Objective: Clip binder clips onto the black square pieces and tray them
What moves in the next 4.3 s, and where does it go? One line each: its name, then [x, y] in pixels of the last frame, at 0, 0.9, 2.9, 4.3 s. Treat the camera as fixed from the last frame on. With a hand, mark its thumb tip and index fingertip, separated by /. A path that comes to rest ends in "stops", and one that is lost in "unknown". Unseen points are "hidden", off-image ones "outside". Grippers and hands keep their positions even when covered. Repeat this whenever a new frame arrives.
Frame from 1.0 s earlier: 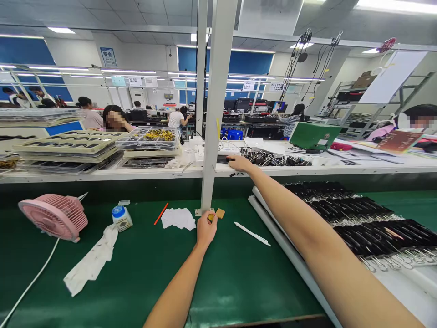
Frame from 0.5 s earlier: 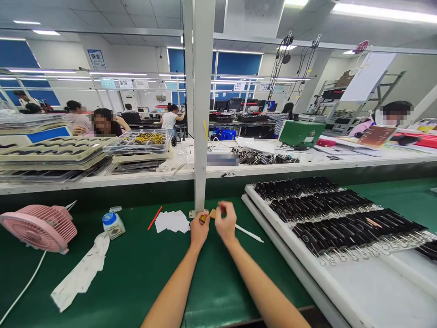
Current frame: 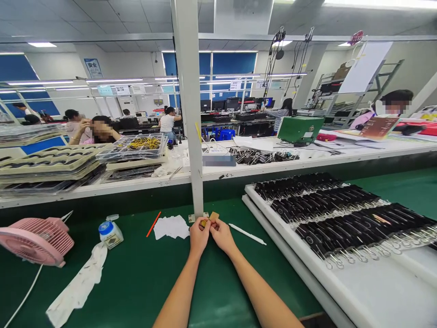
yellow suction tool: [203, 223] [208, 224] [211, 236] [211, 236]
black square piece: hidden [173, 247] [168, 262] [196, 285]
left hand: [210, 220]/[210, 220] [211, 224]/[210, 217] [173, 258]/[166, 254] [200, 286]/[197, 275]
right hand: [210, 224]/[209, 226] [209, 224]/[210, 221] outside [215, 279]/[207, 279]

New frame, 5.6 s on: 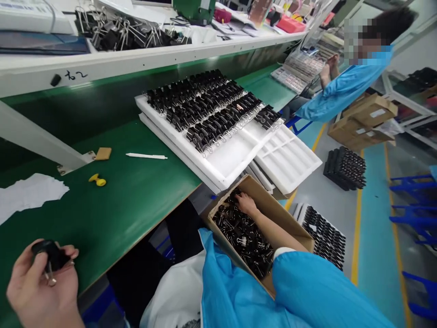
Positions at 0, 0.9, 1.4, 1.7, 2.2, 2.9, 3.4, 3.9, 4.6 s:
black square piece: hidden [66, 251] [80, 244] [85, 243] [81, 245] [87, 251] [102, 246] [97, 250] [269, 121]
black binder clip: hidden [58, 251] [65, 259] [70, 258] [67, 261] [68, 265] [84, 260] [81, 265] [263, 116]
black binder clip: hidden [236, 204] [131, 240] [102, 211] [96, 215] [116, 229] [116, 235] [109, 242] [275, 127]
right hand: [237, 204]/[235, 198] [232, 206]/[241, 212] [133, 240]/[141, 243] [99, 210]/[115, 206] [91, 214]/[108, 217] [107, 225]/[119, 228] [111, 237]/[111, 237] [107, 248]/[105, 237] [270, 128]/[274, 124]

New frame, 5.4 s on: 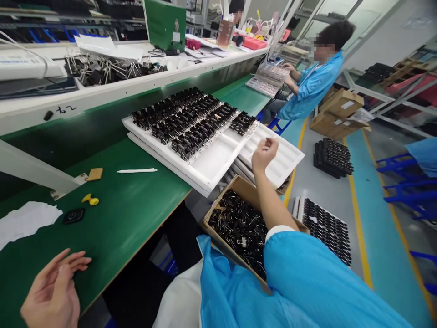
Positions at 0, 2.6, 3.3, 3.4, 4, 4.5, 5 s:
black square piece: [74, 216] [63, 246] [61, 248] [59, 249] [59, 246] [56, 251] [62, 254]
black binder clip: hidden hidden hidden [225, 207] [234, 210] [102, 244] [84, 241]
left hand: [73, 262]/[70, 250] [67, 243]/[64, 232] [61, 247]/[62, 233] [59, 248]/[59, 234] [63, 243]/[57, 235] [52, 250]/[50, 239] [53, 256]/[56, 243]

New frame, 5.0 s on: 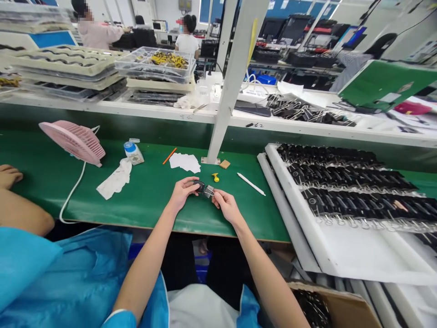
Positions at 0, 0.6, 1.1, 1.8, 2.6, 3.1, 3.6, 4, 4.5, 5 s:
black square piece: [200, 188] [199, 186] [199, 178] [197, 181] [197, 184] [203, 188] [204, 191] [205, 198] [206, 198] [246, 206]
black binder clip: [209, 191] [206, 191] [201, 185] [195, 181] [191, 186] [195, 189] [196, 191] [197, 196] [197, 196] [239, 197]
black binder clip: hidden hidden hidden hidden hidden [222, 200] [217, 198] [214, 200] [212, 201] [253, 214]
left hand: [200, 186]/[199, 179] [202, 187]/[200, 178] [203, 179]/[201, 171] [203, 181]/[198, 171] [200, 185]/[200, 178] [205, 192]/[202, 182] [206, 194]/[206, 188] [208, 199]/[210, 195] [209, 200]/[211, 195] [200, 180]/[204, 174]
right hand: [214, 192]/[209, 194] [211, 201]/[208, 194] [322, 297]/[316, 299] [316, 314]/[315, 319] [31, 145]/[47, 178] [228, 205]/[224, 203] [223, 195]/[217, 196] [221, 199]/[214, 200] [219, 200]/[213, 199] [252, 211]/[250, 203]

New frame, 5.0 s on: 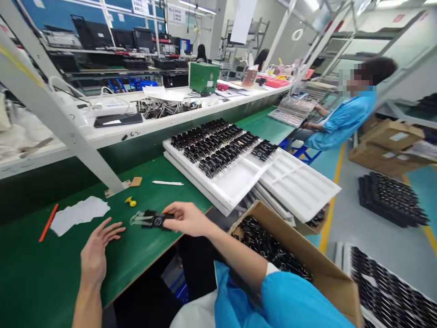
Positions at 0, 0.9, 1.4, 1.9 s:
black square piece: [157, 220] [268, 153] hidden hidden
black binder clip: [146, 219] [262, 149] hidden hidden
black binder clip: [167, 221] [274, 156] hidden hidden
left hand: [102, 231]/[110, 218] [115, 231]/[117, 222] [122, 235]/[123, 227] [128, 240]/[127, 231]
right hand: [163, 222]/[162, 214] [269, 154]/[272, 149] unknown

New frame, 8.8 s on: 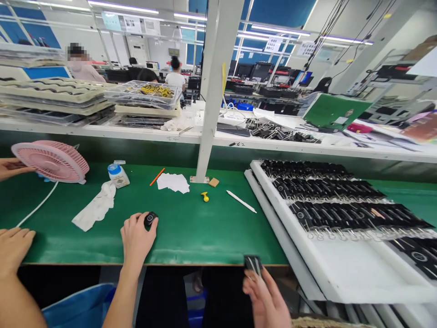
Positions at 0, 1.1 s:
black square piece: [150, 220] [181, 213]
black binder clip: [253, 266] [196, 213]
left hand: [155, 217]/[150, 213] [184, 213]/[183, 207]
right hand: [250, 268]/[247, 259] [202, 211]/[196, 212]

